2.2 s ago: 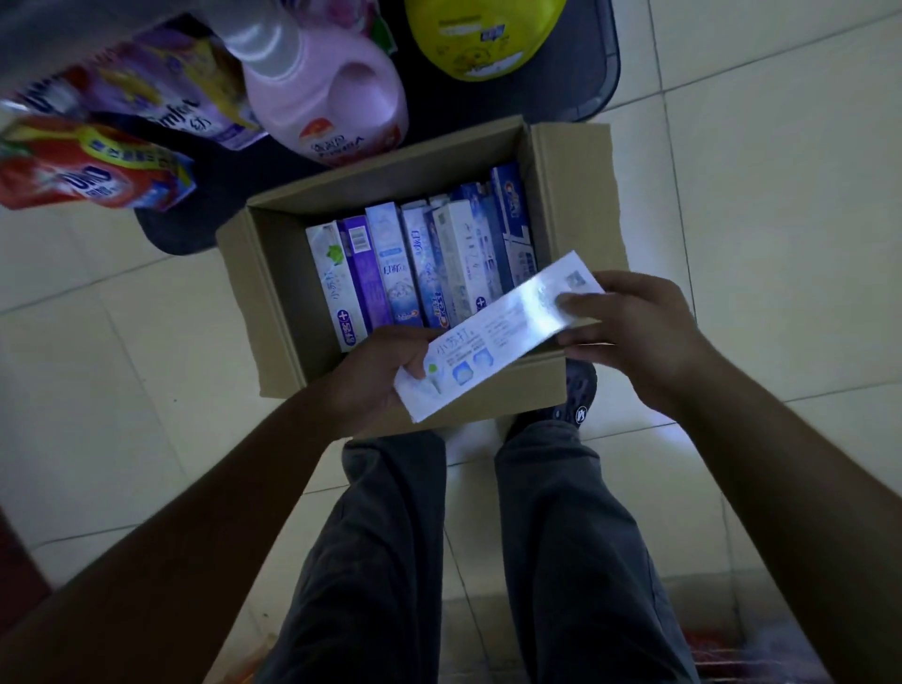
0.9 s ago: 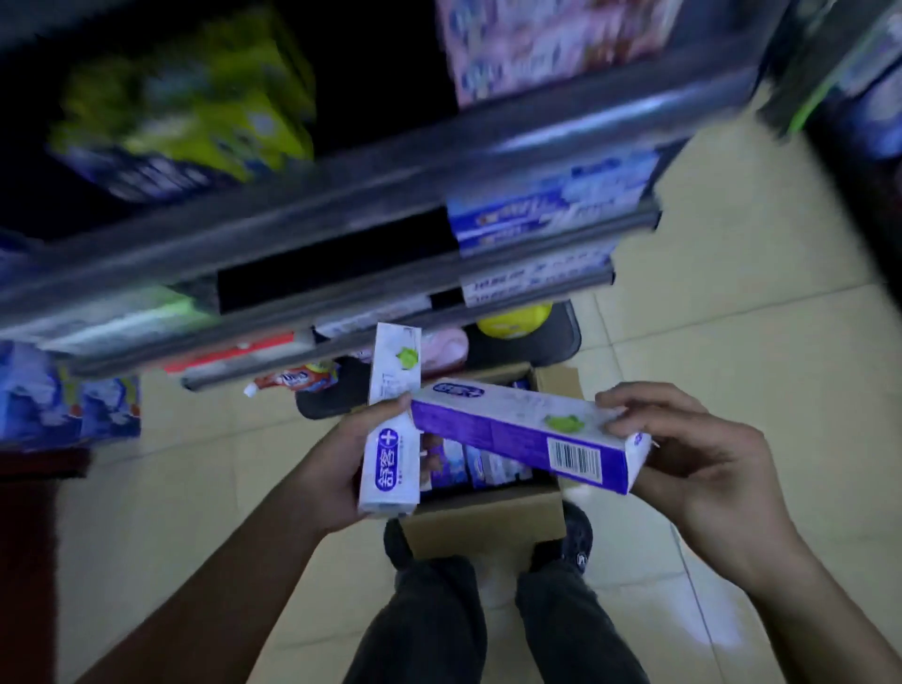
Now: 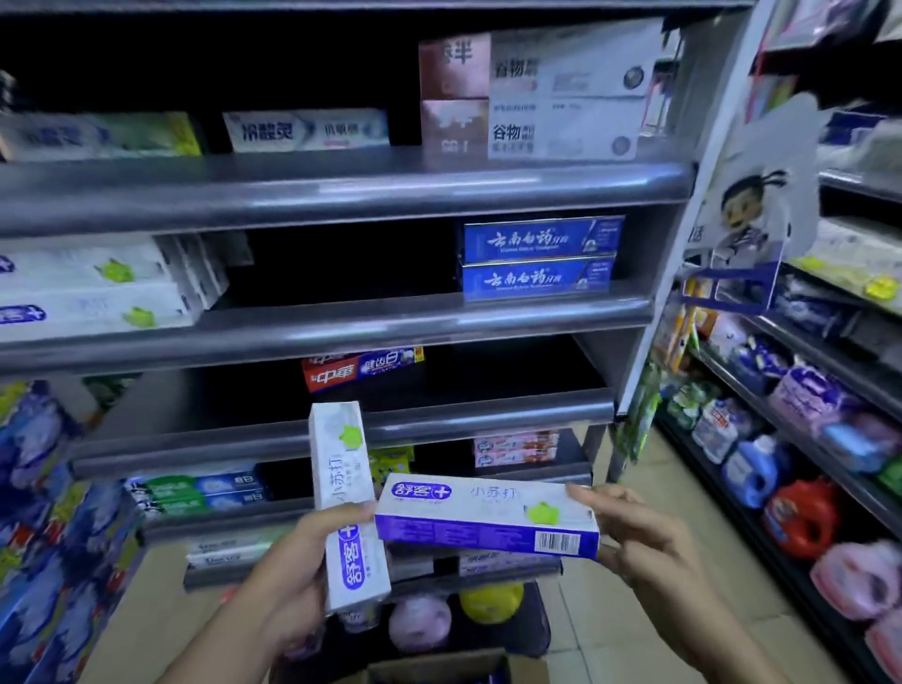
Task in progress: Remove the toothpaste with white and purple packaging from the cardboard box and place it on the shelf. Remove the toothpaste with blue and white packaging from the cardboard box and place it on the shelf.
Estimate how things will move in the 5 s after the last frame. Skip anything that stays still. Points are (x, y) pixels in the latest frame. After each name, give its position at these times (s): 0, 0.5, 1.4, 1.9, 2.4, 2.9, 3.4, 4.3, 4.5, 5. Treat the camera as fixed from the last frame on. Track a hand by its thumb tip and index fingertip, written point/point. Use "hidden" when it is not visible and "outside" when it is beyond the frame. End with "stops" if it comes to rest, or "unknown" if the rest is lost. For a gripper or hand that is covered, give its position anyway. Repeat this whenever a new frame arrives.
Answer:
white and purple toothpaste box: (486, 516) (548, 448) (533, 379) (524, 378) stops
white and purple toothpaste box: (348, 505) (431, 476) (481, 424) (482, 448) (531, 384) (529, 354) (518, 346) hidden hidden hidden
left hand: (381, 532)/(394, 508) (468, 506)/(464, 469) (508, 452)/(501, 398) (489, 467)/(490, 433) (474, 403)/(454, 392) (475, 373)/(462, 362) (468, 365)/(448, 359) outside outside outside
right hand: (586, 558)/(569, 498) (619, 453)/(637, 415) (590, 378)/(590, 359) (549, 407)/(553, 364) (590, 388)/(600, 368) (590, 354)/(591, 353) (580, 360)/(578, 371) (514, 679)/(510, 671) outside outside

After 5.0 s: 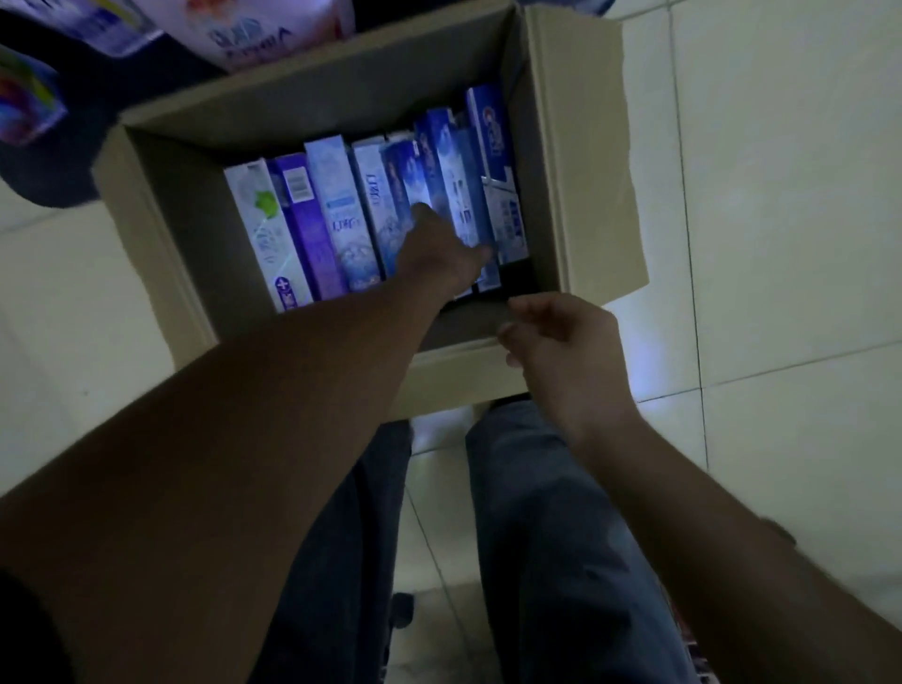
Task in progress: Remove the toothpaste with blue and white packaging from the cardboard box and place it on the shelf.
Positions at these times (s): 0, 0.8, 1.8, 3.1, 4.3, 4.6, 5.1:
pale blue and white Crest toothpaste box: (414, 197) (414, 240) (558, 270) hidden hidden hidden hidden
left hand: (491, 245)/(419, 210) (436, 305)/(449, 293) (327, 329)/(312, 301) unknown
right hand: (510, 327)/(508, 305) (437, 305)/(444, 333) (592, 336)/(607, 302) unknown

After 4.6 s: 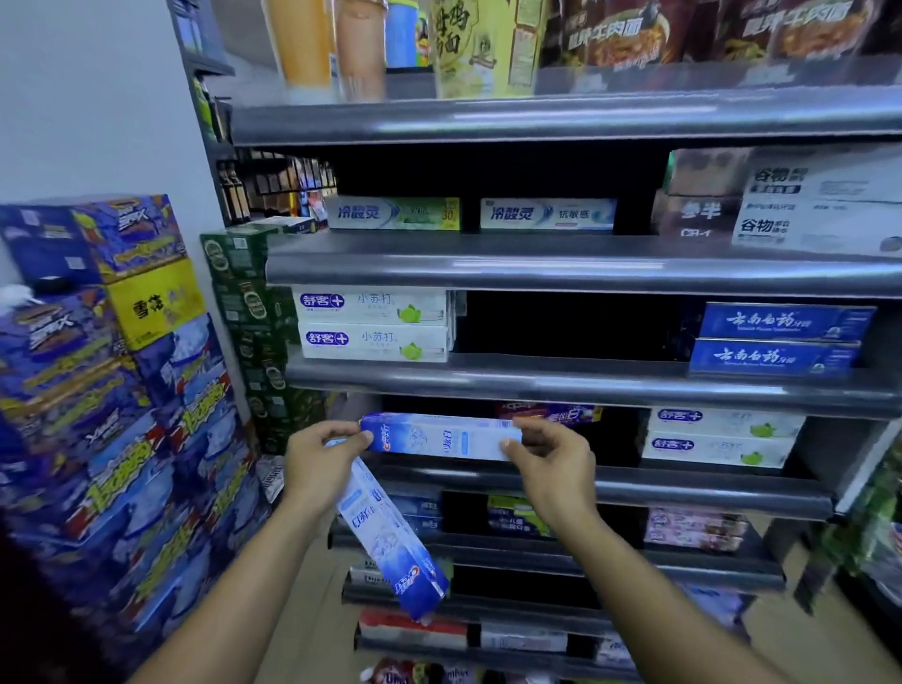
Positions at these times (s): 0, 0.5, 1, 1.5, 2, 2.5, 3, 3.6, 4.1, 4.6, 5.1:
pale blue and white Crest toothpaste box: (441, 436) (398, 421) stops
pale blue and white Crest toothpaste box: (388, 533) (361, 503) (367, 495) (386, 492) (378, 513) (394, 423) (402, 413) (396, 405) stops
left hand: (371, 432)/(363, 432) (338, 422)/(336, 417) (323, 422)/(316, 427) (357, 460)/(355, 456) (357, 454)/(350, 429) (340, 416)/(327, 409) (350, 422)/(336, 415) (351, 457)/(348, 439) outside outside outside
right hand: (507, 439)/(513, 421) (449, 449)/(448, 411) (431, 459)/(432, 443) (419, 448)/(424, 431) (408, 495)/(423, 482) (438, 443)/(444, 424) (447, 425)/(455, 422) (487, 463)/(491, 451) outside outside outside

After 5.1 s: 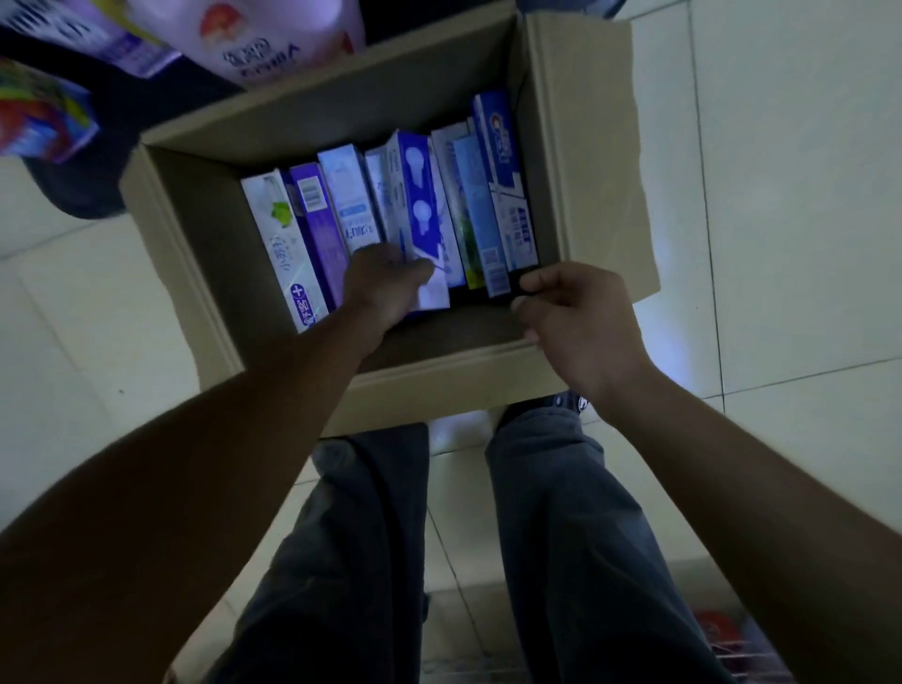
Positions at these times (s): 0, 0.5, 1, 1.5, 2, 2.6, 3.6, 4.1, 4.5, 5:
dark blue and white Crest 7 toothpaste box: (419, 219) (489, 286) (557, 302) (577, 260) hidden hidden hidden hidden hidden hidden
light blue Crest salt-white toothpaste box: (482, 214) (482, 214) (485, 219) (302, 261) hidden hidden hidden hidden hidden hidden
left hand: (427, 269)/(414, 281) (422, 301)/(452, 280) (479, 182)/(467, 148) (320, 266)/(273, 168) unknown
right hand: (517, 300)/(516, 293) (548, 260)/(568, 234) (618, 302)/(648, 279) (679, 262)/(765, 117) unknown

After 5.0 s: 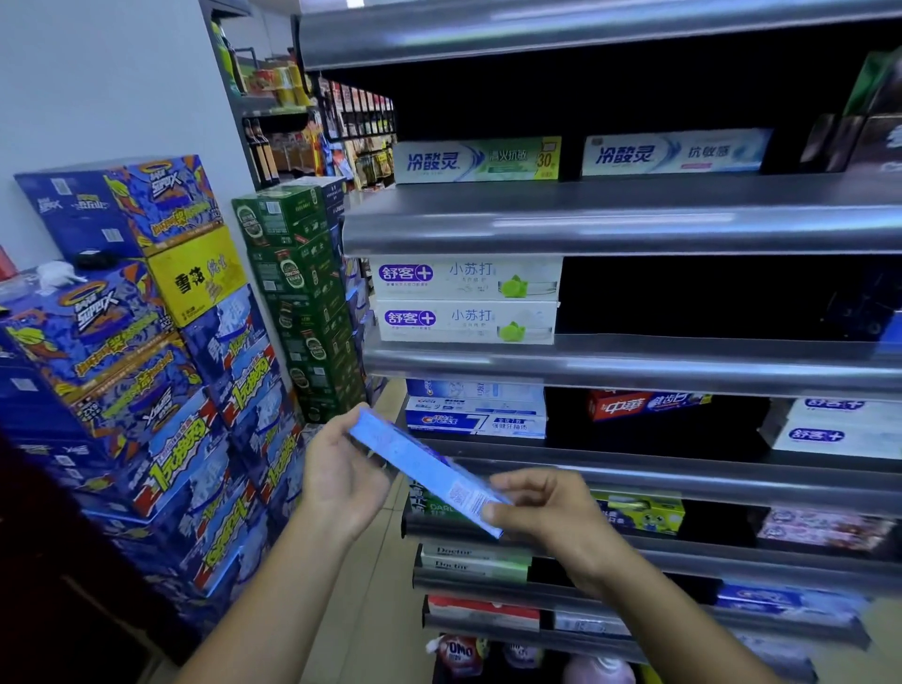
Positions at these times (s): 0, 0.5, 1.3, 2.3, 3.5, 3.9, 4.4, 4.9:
light blue Crest salt-white toothpaste box: (430, 472) (448, 453) (476, 399) hidden hidden hidden hidden hidden
left hand: (368, 414)/(374, 419) (396, 439)/(384, 440) (427, 417)/(410, 404) outside/(544, 663) outside outside unknown
right hand: (479, 517)/(487, 489) (509, 490)/(534, 447) (534, 417)/(546, 407) outside outside outside outside outside

